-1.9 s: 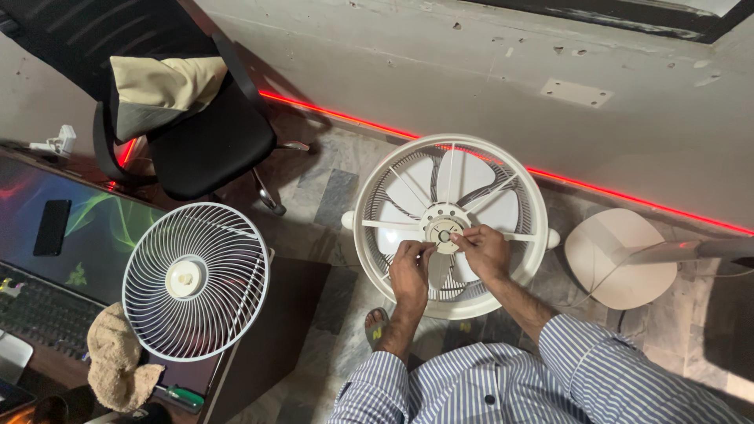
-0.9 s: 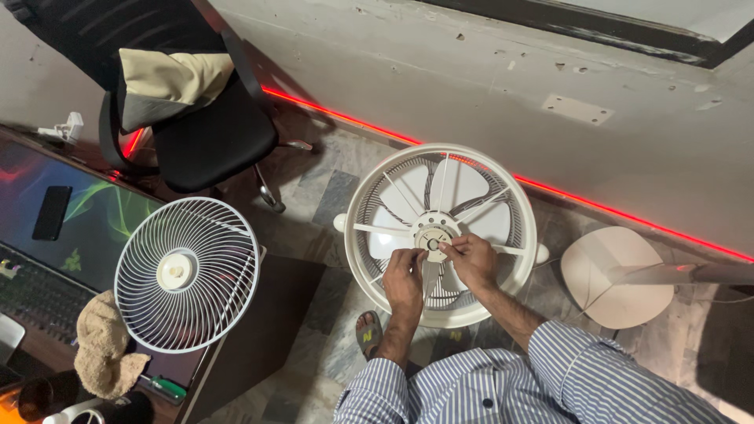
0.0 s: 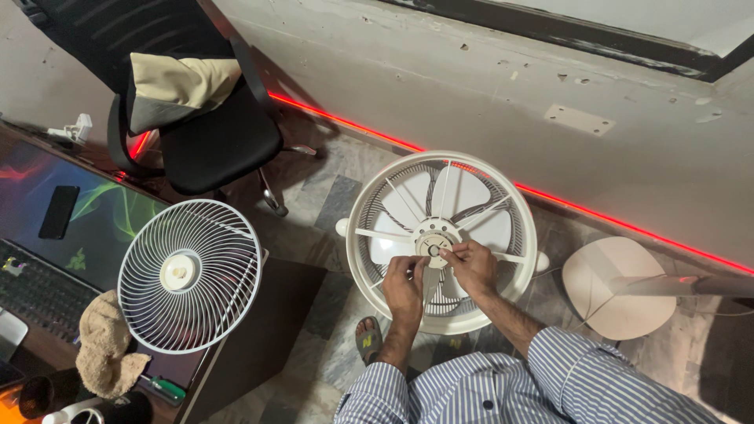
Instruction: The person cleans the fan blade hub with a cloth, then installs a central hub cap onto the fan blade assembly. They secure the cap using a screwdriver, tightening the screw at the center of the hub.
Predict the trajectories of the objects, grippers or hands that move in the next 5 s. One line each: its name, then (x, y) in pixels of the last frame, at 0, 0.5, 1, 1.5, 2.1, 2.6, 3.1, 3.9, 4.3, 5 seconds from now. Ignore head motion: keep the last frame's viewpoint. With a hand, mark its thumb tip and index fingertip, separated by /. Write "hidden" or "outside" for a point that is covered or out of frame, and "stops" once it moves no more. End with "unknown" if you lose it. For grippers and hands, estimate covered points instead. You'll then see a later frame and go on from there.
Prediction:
round cream hub cap: (434, 250) (436, 250) (435, 249) (436, 249) (436, 250) (435, 250) (439, 250) (440, 250) (438, 246) (451, 243)
left hand: (425, 259)/(422, 257) (427, 260)/(424, 256) (424, 263)/(424, 254) (428, 259)/(424, 258) (427, 259)/(426, 257) (426, 262)/(423, 260) (428, 260)/(425, 258) (431, 259)/(427, 260) (424, 268)/(425, 255) (194, 362)/(177, 367)
right hand: (442, 252)/(453, 251) (443, 251)/(455, 250) (443, 251)/(455, 251) (444, 252)/(455, 251) (444, 253)/(456, 251) (442, 253)/(455, 251) (445, 251)/(456, 249) (448, 252)/(460, 250) (447, 250)/(459, 247) (458, 249)/(470, 243)

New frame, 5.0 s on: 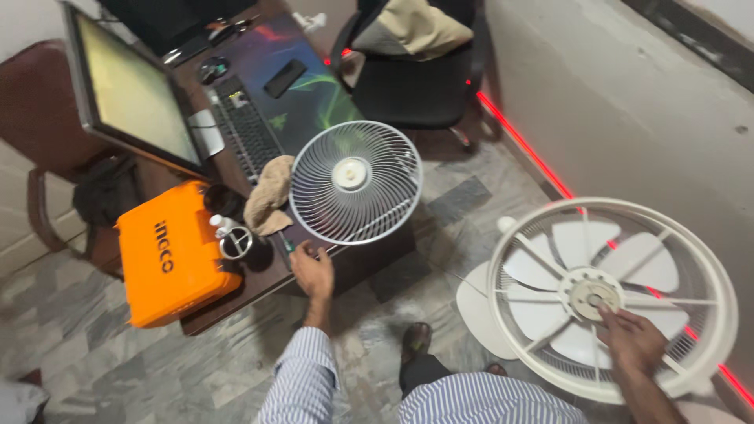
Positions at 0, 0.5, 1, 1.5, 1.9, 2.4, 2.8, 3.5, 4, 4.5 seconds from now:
green-handled screwdriver: (289, 245) (287, 250) (334, 273) (505, 295) (585, 331) (613, 338) (624, 339) (638, 337) (647, 333) (675, 330)
left hand: (322, 248)/(308, 243) (297, 252)/(277, 256) (348, 275)/(335, 273) (502, 301)/(495, 283) (563, 345)/(563, 323) (595, 348)/(588, 331) (602, 350)/(593, 332) (619, 345)/(605, 353) (626, 346)/(613, 340) (644, 347)/(638, 332)
right hand: (601, 309)/(614, 312) (603, 311)/(615, 317) (602, 308)/(617, 313) (590, 308)/(603, 311) (592, 309)/(607, 301) (593, 311)/(604, 300) (596, 310)/(605, 302) stops

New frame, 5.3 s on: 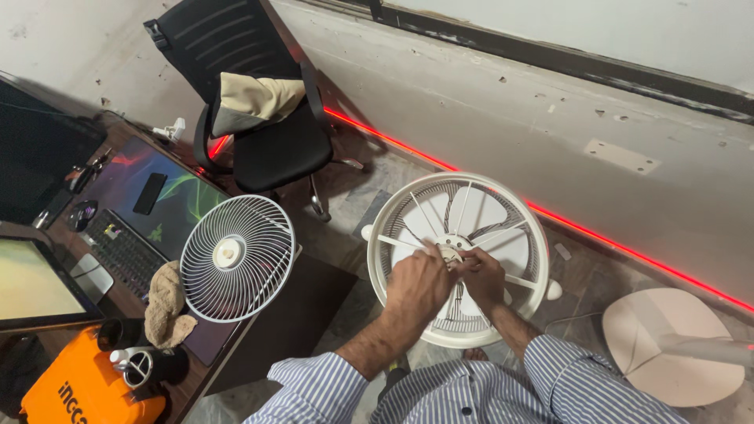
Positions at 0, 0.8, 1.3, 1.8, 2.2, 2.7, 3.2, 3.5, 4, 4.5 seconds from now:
left hand: (452, 274)/(433, 258) (448, 274)/(432, 267) (442, 275)/(436, 277) (438, 275)/(435, 275) (441, 270)/(431, 277) (442, 282)/(439, 275) (439, 280)/(436, 283) (434, 279)/(430, 275) (405, 291)/(397, 296) (411, 299)/(399, 305)

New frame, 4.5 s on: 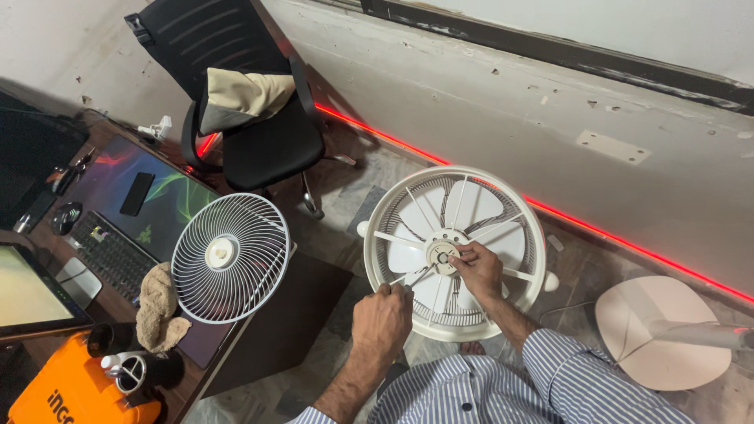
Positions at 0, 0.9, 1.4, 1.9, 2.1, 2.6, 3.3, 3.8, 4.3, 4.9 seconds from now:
left hand: (410, 294)/(398, 301) (418, 298)/(398, 282) (417, 291)/(400, 284) (415, 295)/(408, 286) (423, 298)/(414, 279) (418, 293)/(405, 291) (419, 294)/(417, 276) (416, 294)/(416, 275) (419, 295)/(420, 276) (421, 297)/(413, 276)

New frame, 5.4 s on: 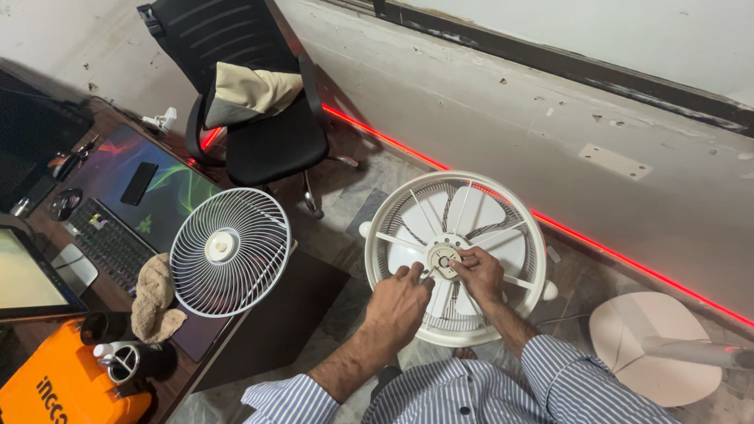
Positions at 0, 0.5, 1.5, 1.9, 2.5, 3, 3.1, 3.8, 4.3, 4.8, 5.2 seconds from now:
green-handled screwdriver: (428, 274) (423, 276) (420, 276) (421, 277) (378, 251) (250, 306) (221, 313) (210, 247) (216, 240) (216, 242) (247, 246)
round cream hub cap: (444, 261) (443, 261) (445, 260) (443, 260) (441, 261) (445, 257) (438, 258) (428, 260) (428, 260) (428, 260) (419, 257)
left hand: (416, 300)/(418, 282) (421, 292)/(408, 295) (410, 294)/(402, 299) (406, 303)/(403, 301) (373, 270)/(368, 262) (266, 308)/(269, 311) (235, 308)/(243, 313) (217, 255)/(208, 253) (221, 251)/(213, 249) (215, 252)/(210, 251) (263, 243)/(265, 242)
right hand: (450, 263)/(458, 254) (451, 263)/(457, 254) (451, 262)/(457, 252) (451, 263)/(457, 253) (450, 262)/(457, 251) (458, 256)/(470, 240) (453, 253)/(463, 237) (391, 268)/(394, 252) (374, 266)/(376, 249) (369, 265)/(370, 249) (413, 265)/(422, 242)

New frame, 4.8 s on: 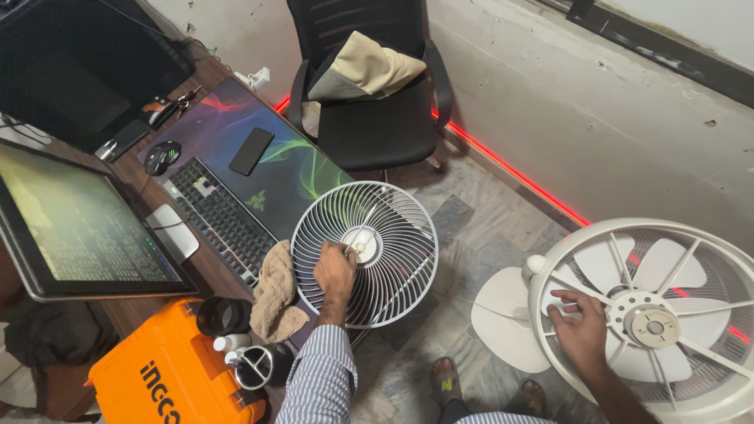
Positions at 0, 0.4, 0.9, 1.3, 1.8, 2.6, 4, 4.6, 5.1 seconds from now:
green-handled screwdriver: (353, 241) (413, 260) (613, 306) (625, 307) (629, 304) (636, 303) (642, 313) stops
round cream hub cap: (655, 327) (638, 321) (653, 331) (657, 330) (661, 330) (666, 332) stops
left hand: (353, 253)/(344, 250) (435, 262)/(430, 259) (630, 321)/(620, 314) (639, 320)/(630, 313) (633, 319)/(626, 312) (629, 320)/(624, 311) (645, 325)/(634, 317) (628, 328)/(633, 315) (643, 324)/(638, 315)
right hand: (551, 310)/(555, 293) (613, 323)/(632, 301) (635, 355)/(657, 313) (641, 351)/(651, 312) (645, 354)/(652, 312) stops

